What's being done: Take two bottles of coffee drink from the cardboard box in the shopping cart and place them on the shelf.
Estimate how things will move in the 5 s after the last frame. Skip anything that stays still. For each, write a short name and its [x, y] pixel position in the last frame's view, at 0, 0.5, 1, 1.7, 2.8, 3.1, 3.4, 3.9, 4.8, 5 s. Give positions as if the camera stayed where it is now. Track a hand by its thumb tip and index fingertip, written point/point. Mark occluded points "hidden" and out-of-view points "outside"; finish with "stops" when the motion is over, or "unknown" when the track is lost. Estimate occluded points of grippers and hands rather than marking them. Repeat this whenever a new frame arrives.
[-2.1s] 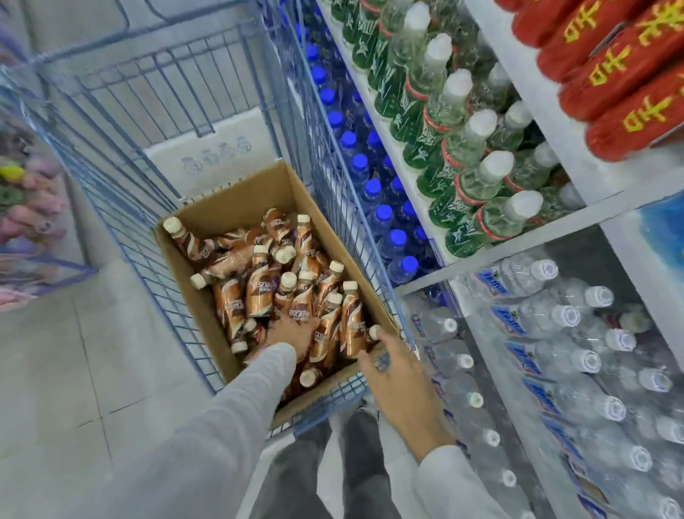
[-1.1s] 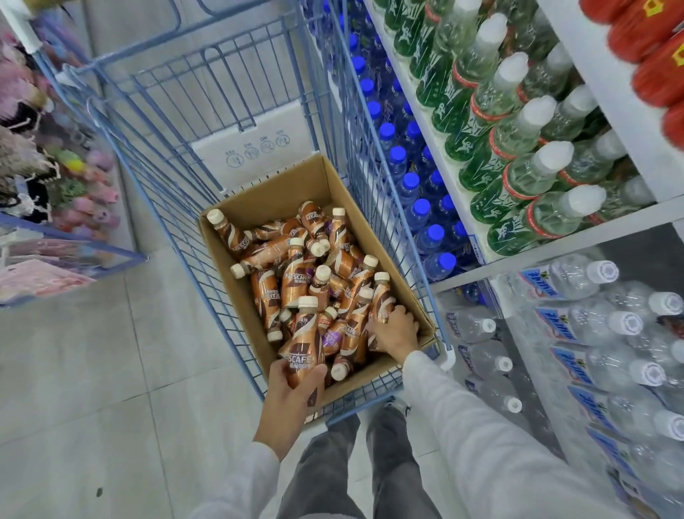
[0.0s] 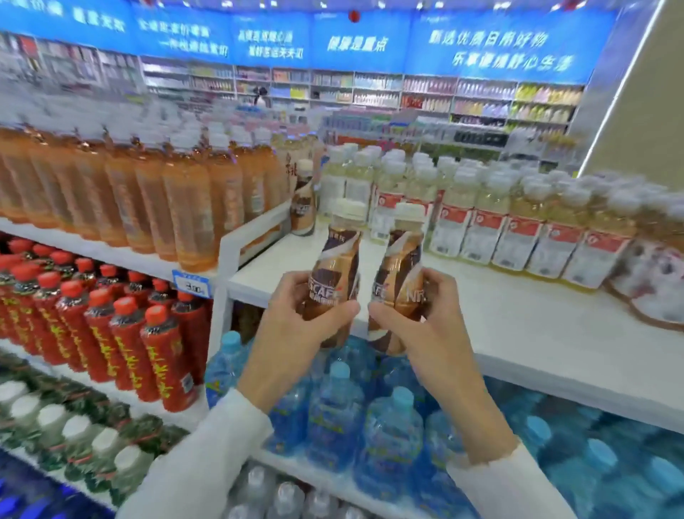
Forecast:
brown Nescafe coffee bottle: [333, 273] [357, 246] [362, 246] [338, 222] [329, 200] stops
brown Nescafe coffee bottle: [398, 278] [418, 259] [406, 257] [368, 229] [357, 207] stops
left hand: [353, 310]/[329, 288] [376, 272]/[352, 247] [367, 280]/[352, 248] [345, 247]/[331, 228] [332, 221]/[315, 212] [333, 227]/[313, 220] [301, 252]/[277, 238] outside outside outside
right hand: [371, 307]/[407, 274] [393, 280]/[429, 253] [391, 292]/[414, 256] [347, 257]/[370, 236] [344, 234]/[361, 212] [345, 234]/[364, 215] [340, 255]/[350, 238] [149, 505]/[156, 467] outside outside

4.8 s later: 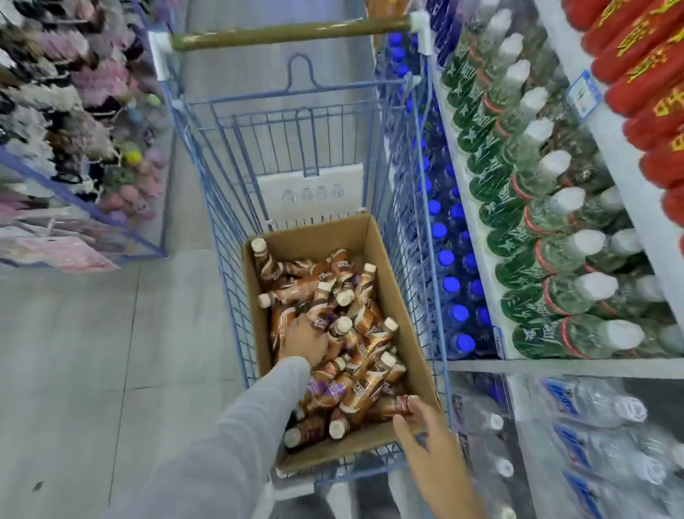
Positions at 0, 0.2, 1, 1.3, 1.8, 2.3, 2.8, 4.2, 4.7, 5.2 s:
brown Nescafe coffee bottle: [317, 310] [320, 308] [262, 390] [248, 387] [387, 406] hidden hidden hidden hidden hidden
brown Nescafe coffee bottle: [335, 339] [335, 339] [334, 336] [332, 335] [450, 386] outside hidden hidden hidden hidden
left hand: [325, 336]/[311, 330] [326, 333]/[301, 314] [293, 424]/[263, 403] [275, 426]/[251, 396] [382, 418]/[355, 366] outside unknown
right hand: [393, 416]/[402, 396] [392, 410]/[401, 391] [315, 351]/[345, 334] [318, 342]/[340, 326] [428, 393]/[455, 374] outside unknown

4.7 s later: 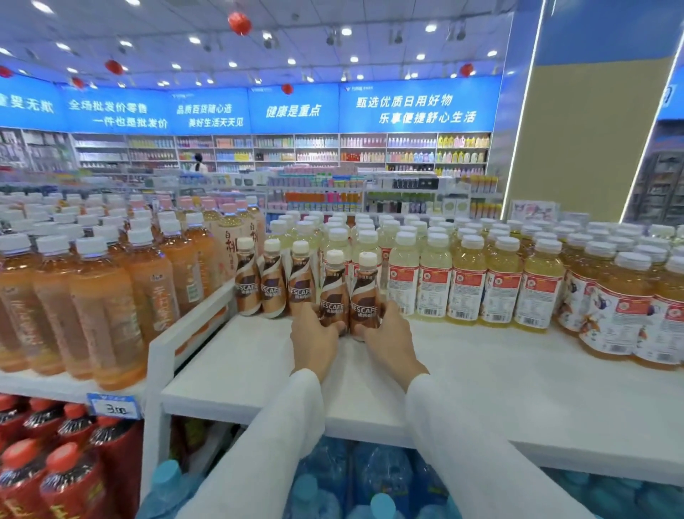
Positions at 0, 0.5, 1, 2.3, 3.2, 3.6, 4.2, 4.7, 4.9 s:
brown Nescafe coffee bottle: [335, 293] [328, 282] [329, 283] [328, 271] stops
brown Nescafe coffee bottle: [366, 296] [357, 286] stops
left hand: [343, 325]/[326, 312] [335, 312]/[319, 302] [334, 310]/[317, 300] [302, 429]/[281, 405] unknown
right hand: [357, 328]/[372, 306] [351, 316]/[366, 297] [352, 314]/[367, 294] [377, 417]/[376, 385] outside outside outside outside outside

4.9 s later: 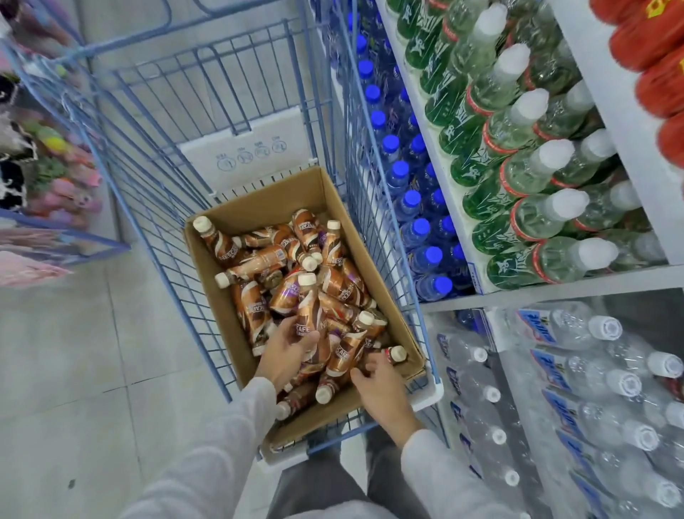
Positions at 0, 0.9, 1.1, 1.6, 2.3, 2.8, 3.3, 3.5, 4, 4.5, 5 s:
brown Nescafe coffee bottle: [308, 308] [343, 337] [464, 350] hidden hidden hidden hidden hidden hidden hidden hidden
brown Nescafe coffee bottle: [349, 345] [412, 331] [563, 380] hidden hidden hidden hidden hidden hidden hidden hidden
left hand: [318, 330]/[306, 317] [348, 363]/[352, 335] [481, 391]/[487, 364] unknown
right hand: [351, 372]/[361, 361] [394, 357]/[423, 343] [527, 407]/[558, 375] unknown

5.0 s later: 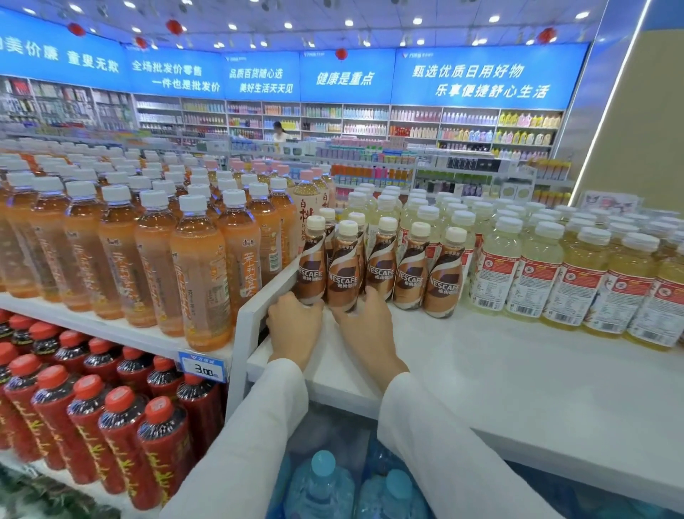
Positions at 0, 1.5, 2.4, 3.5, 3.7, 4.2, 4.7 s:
light brown Nescafe coffee bottle: outside outside outside outside outside outside [500, 363]
light brown Nescafe coffee bottle: hidden outside outside outside outside outside [571, 362]
left hand: [319, 299]/[302, 296] outside outside outside outside outside [500, 378]/[478, 353]
right hand: [334, 305]/[358, 289] outside outside outside outside outside [526, 395]/[553, 353]

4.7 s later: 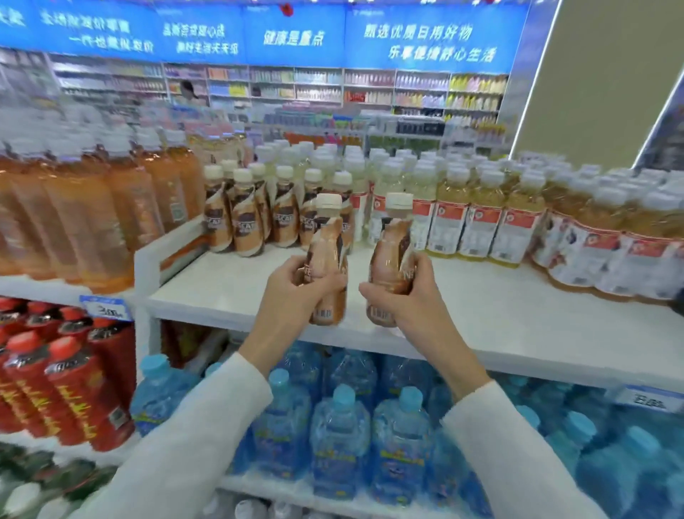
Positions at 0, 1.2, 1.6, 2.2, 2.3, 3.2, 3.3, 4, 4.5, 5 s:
light brown Nescafe coffee bottle: [326, 260] [325, 255] [305, 245] [268, 212] [269, 211] [269, 212] [269, 212] hidden hidden hidden
light brown Nescafe coffee bottle: [391, 260] [368, 262] [346, 252] [303, 218] [303, 217] [300, 217] [300, 217] hidden hidden hidden
left hand: [345, 280]/[332, 264] [346, 295]/[316, 267] [323, 279]/[298, 257] [287, 243]/[261, 234] [288, 242]/[262, 233] [245, 280]/[229, 270] [206, 320]/[194, 310] outside outside outside
right hand: [359, 289]/[389, 259] [361, 306]/[373, 271] [329, 287]/[347, 257] [296, 251]/[315, 231] [296, 250]/[314, 233] [284, 287]/[300, 264] [256, 320]/[266, 293] outside outside outside

